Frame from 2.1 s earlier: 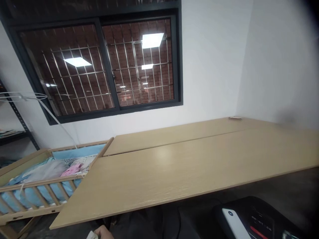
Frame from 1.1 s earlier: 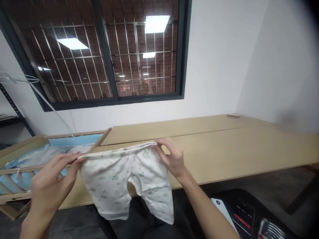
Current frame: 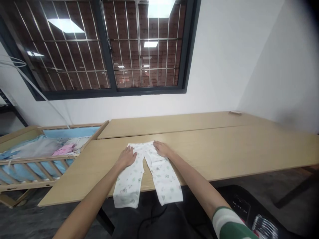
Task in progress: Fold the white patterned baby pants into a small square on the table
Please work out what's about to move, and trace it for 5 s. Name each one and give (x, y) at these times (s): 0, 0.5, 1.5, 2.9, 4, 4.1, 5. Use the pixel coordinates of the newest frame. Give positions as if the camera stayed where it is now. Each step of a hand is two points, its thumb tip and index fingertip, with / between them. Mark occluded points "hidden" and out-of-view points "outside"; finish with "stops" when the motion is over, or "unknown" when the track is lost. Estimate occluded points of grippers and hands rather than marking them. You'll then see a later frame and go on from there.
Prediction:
white patterned baby pants: (147, 163) (144, 161) (142, 162) (132, 161) (135, 162) (137, 160) (142, 161)
left hand: (137, 152)/(133, 147) (158, 159)/(155, 158) unknown
right hand: (156, 146)/(153, 145) (156, 138)/(157, 137) (150, 133)/(152, 133) (114, 190)/(105, 176) (133, 146)/(131, 140) (135, 145)/(133, 140) (151, 191)/(145, 181)

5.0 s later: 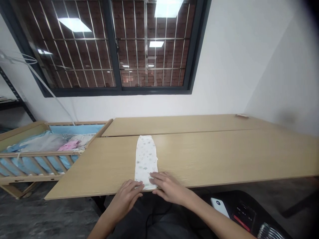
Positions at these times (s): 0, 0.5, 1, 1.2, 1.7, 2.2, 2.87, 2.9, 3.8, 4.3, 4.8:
white patterned baby pants: (146, 161) (149, 154) (149, 152) (148, 153) (148, 151) (148, 155) (149, 155) (149, 155) (148, 152) (148, 150) (150, 152)
left hand: (139, 192)/(145, 186) (140, 159)/(146, 154) (145, 139)/(144, 139) (145, 141)/(144, 139) (152, 170)/(149, 161) (151, 171)/(147, 159) (143, 162)/(144, 164) (143, 163)/(144, 165) (139, 152)/(137, 155) (153, 153)/(147, 145) (146, 158)/(141, 149)
right hand: (155, 192)/(149, 182) (158, 159)/(154, 153) (152, 140)/(152, 138) (152, 140)/(152, 138) (136, 165)/(130, 159) (142, 148)/(139, 142) (160, 168)/(154, 159) (161, 168)/(154, 160) (156, 149)/(158, 147) (148, 157)/(145, 147) (156, 154)/(157, 143)

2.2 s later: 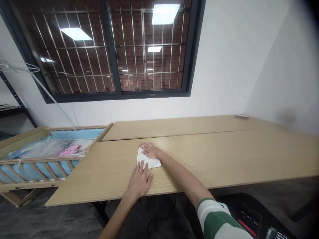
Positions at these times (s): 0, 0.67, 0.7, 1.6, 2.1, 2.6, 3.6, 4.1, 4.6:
left hand: (151, 174)/(147, 163) (143, 166)/(145, 167) (143, 167)/(145, 168) (139, 156)/(138, 159) (154, 156)/(147, 149) (146, 161)/(141, 152) (141, 164)/(137, 158) (156, 175)/(150, 166) (158, 179)/(151, 168)
right hand: (142, 151)/(140, 146) (160, 171)/(154, 162) (161, 171)/(154, 163) (156, 153)/(158, 150) (149, 160)/(145, 150) (156, 157)/(157, 146) (146, 148)/(147, 143) (139, 164)/(134, 155) (142, 164)/(137, 158)

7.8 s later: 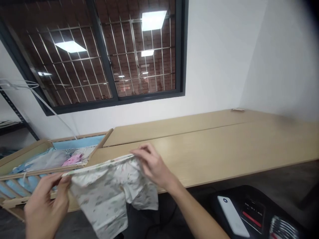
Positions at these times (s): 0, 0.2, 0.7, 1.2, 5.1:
white patterned baby pants: (114, 189) (139, 166) (148, 164) (149, 160) (143, 160)
left hand: (67, 178)/(67, 174) (105, 147)/(105, 148) (129, 144)/(130, 145) (133, 142)/(134, 143) (142, 182)/(144, 173)
right hand: (141, 159)/(130, 152) (153, 136)/(148, 131) (157, 138)/(155, 138) (157, 139)/(156, 138) (139, 144)/(135, 139)

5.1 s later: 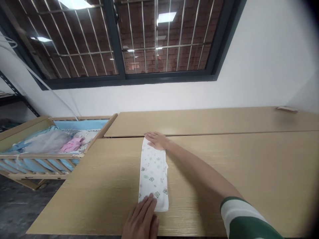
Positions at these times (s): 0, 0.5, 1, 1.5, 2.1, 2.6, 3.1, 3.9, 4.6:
white patterned baby pants: (154, 173) (155, 173) (159, 181) (157, 161) (156, 155) (157, 161) (157, 163) (156, 151) (155, 149)
left hand: (152, 216)/(155, 201) (147, 233)/(149, 215) (141, 215)/(150, 207) (147, 142)/(148, 143) (161, 182)/(158, 173) (162, 195)/(159, 174) (149, 181)/(154, 177) (147, 150)/(144, 154) (146, 146)/(144, 144)
right hand: (148, 144)/(144, 137) outside/(157, 212) (179, 223)/(174, 224) (161, 143)/(161, 141) (149, 166)/(142, 154) (149, 164)/(142, 154) (156, 156)/(151, 149) (164, 147)/(165, 149) (163, 143)/(163, 138)

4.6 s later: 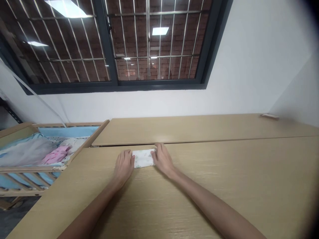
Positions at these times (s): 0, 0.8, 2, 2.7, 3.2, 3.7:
white patterned baby pants: (144, 158) (142, 158) (145, 160) (144, 160) (145, 160) (143, 169)
left hand: (134, 156)/(132, 153) (142, 166)/(137, 152) (141, 165)/(138, 160) (156, 184)/(152, 167) (135, 161)/(131, 164) (136, 170)/(132, 174)
right hand: (152, 152)/(152, 146) (147, 163)/(146, 151) (144, 149)/(143, 142) (143, 156)/(137, 149) (151, 146)/(151, 141) (149, 161)/(149, 158)

